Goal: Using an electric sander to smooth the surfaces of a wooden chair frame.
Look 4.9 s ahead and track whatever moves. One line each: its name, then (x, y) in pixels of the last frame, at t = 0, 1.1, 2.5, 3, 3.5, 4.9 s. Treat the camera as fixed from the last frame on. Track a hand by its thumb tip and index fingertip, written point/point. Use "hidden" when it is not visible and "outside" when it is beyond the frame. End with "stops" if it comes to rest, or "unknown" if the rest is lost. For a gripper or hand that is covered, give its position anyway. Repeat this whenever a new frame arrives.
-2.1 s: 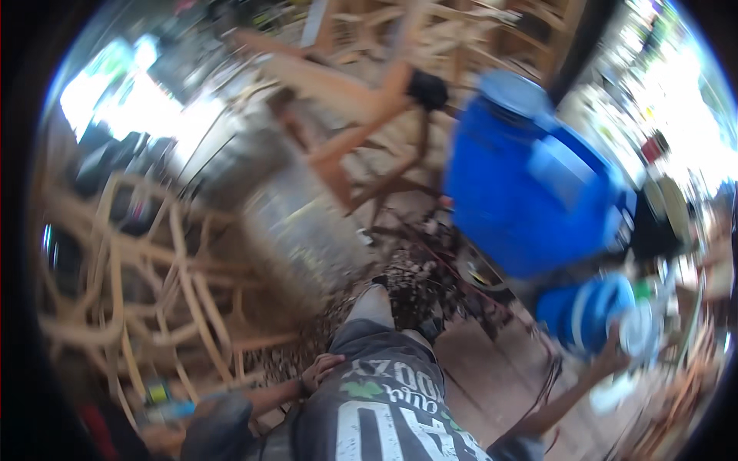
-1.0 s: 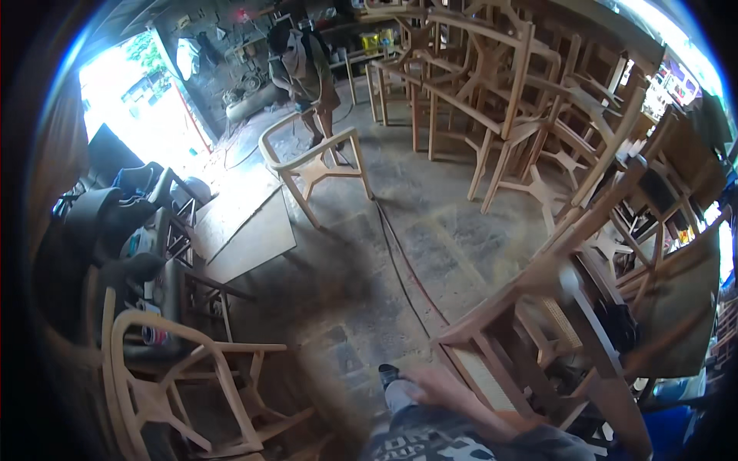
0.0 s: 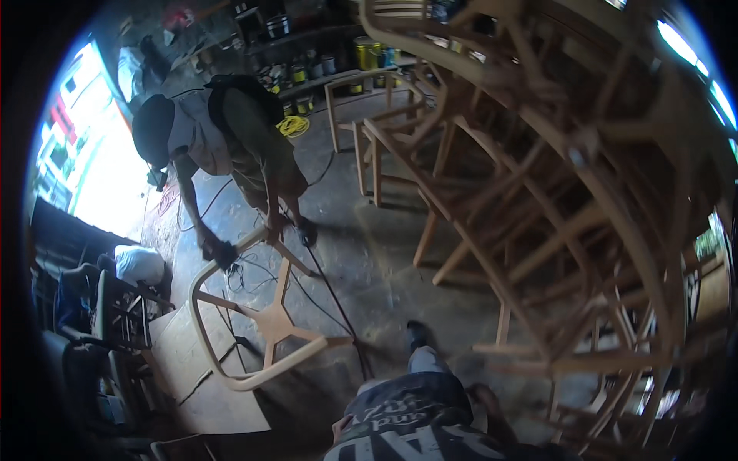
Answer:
left hand: (357, 423)/(356, 408) (258, 123)/(253, 125) (415, 44)/(418, 47) (494, 22)/(497, 23) (492, 32)/(488, 34) (584, 15)/(589, 17)
right hand: (462, 391)/(468, 394) (315, 129)/(319, 130) (445, 83)/(443, 85) (480, 88)/(479, 93) (539, 50)/(542, 55) (570, 47)/(566, 49)

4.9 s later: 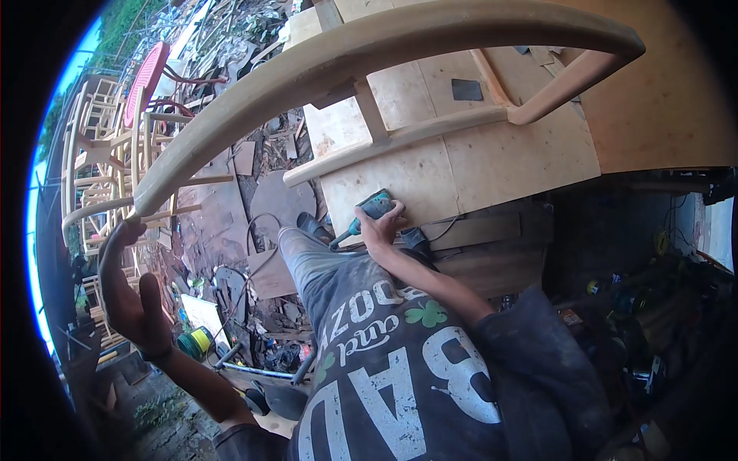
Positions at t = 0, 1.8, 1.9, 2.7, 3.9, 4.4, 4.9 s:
teal electric palm sander: (374, 211) (385, 208) (383, 207) (407, 223) (347, 235) (258, 257) (241, 274)
left hand: (147, 265)/(124, 222) (288, 149)/(326, 74) (289, 148)/(326, 73) outside outside outside outside
right hand: (357, 210)/(393, 203) (380, 205)/(412, 204) (379, 206)/(412, 204) (413, 225)/(437, 226) (344, 235)/(366, 253) (261, 243)/(268, 257) (208, 262)/(210, 272)

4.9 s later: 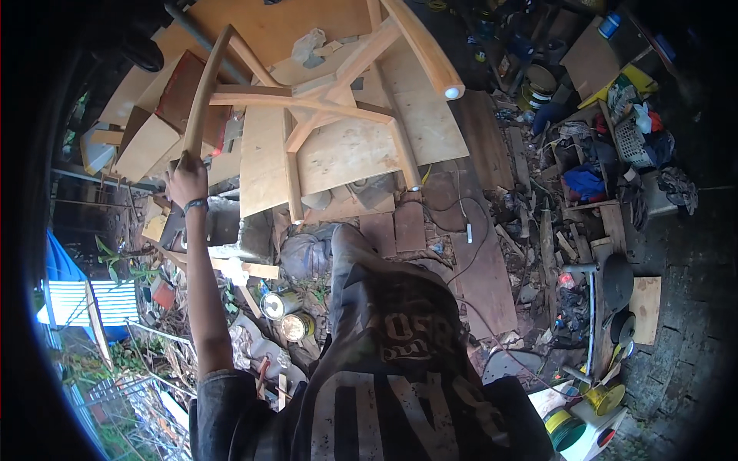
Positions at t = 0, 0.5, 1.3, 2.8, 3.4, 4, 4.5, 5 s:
teal electric palm sander: (505, 286) (528, 296) (158, 158) (241, 15) (241, 16) (251, 6) (241, 14) (237, 22)
left hand: (194, 159)/(185, 150) (201, 164)/(197, 156) (211, 153)/(221, 147) (209, 166)/(228, 161) stops
right hand: (490, 355)/(501, 355) (526, 297)/(549, 307) (161, 178)/(151, 128) (225, 10)/(235, 3) (225, 10)/(235, 3) (235, 0)/outside (226, 9)/(233, 2) (222, 18)/(228, 10)

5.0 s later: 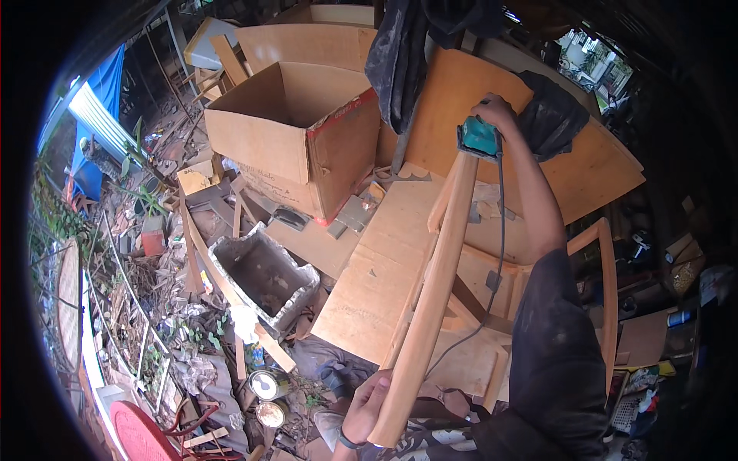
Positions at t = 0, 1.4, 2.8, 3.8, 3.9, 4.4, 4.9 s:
teal electric palm sander: (480, 136) (466, 294) (465, 254) (415, 387) (405, 392) (412, 398) (425, 377)
left hand: (383, 378)/(401, 376) (399, 353)/(421, 365) (407, 363)/(431, 367) (380, 391)/(415, 395) (376, 395)/(410, 397) (381, 387)/(408, 387) (379, 391)/(403, 394)
right hand: (475, 113)/(482, 105) (468, 276)/(499, 241) (462, 229)/(488, 200) (414, 382)/(445, 328) (395, 385)/(427, 334) (403, 391)/(430, 351) (426, 368)/(464, 320)

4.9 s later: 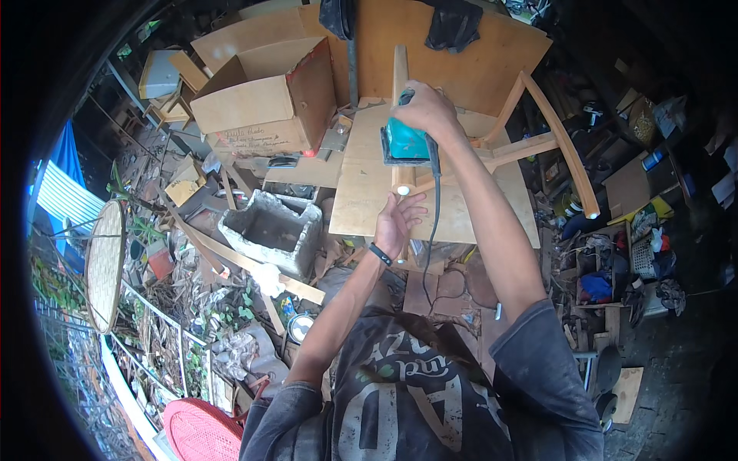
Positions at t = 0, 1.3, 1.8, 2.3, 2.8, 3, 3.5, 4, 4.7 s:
teal electric palm sander: (407, 135) (406, 150) (401, 162) (397, 157) (400, 78) (396, 79) (403, 128) (410, 70) (392, 147)
left hand: (388, 190)/(408, 192) (399, 201)/(416, 194) (386, 204)/(407, 196) (380, 192)/(403, 184) (389, 183)/(404, 176) (392, 180)/(405, 176) (386, 190)/(398, 186) (396, 184)/(401, 179) (391, 187)/(400, 180)
right hand: (400, 113)/(410, 91) (400, 127)/(409, 99) (393, 137)/(407, 105) (390, 137)/(399, 106) (391, 60)/(400, 50) (387, 63)/(394, 53) (408, 132)/(413, 103) (402, 55)/(412, 47) (394, 142)/(399, 114)

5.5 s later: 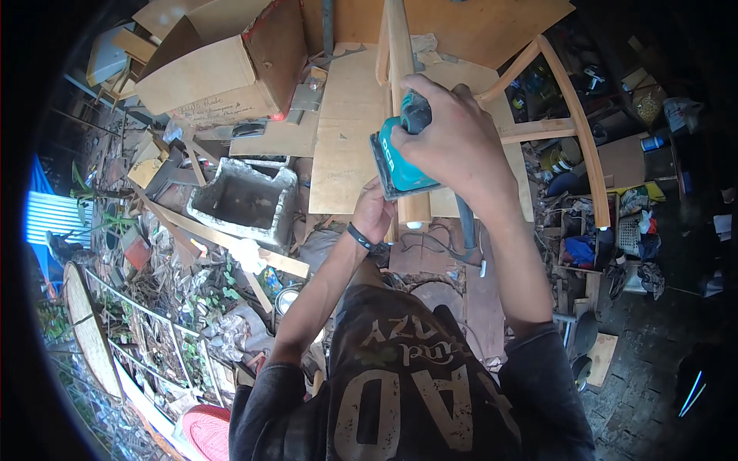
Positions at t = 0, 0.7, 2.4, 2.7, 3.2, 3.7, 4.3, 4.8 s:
teal electric palm sander: (407, 150) (418, 166) (441, 183) (422, 91) (433, 130) (422, 84) (437, 205) (426, 49)
right hand: (406, 131)/(416, 84) (410, 143)/(422, 92) (455, 176)/(461, 127) (422, 66)/(433, 40) (441, 118)/(448, 82) (419, 59)/(432, 36) (452, 214)/(457, 158) (425, 23)/(434, 17)

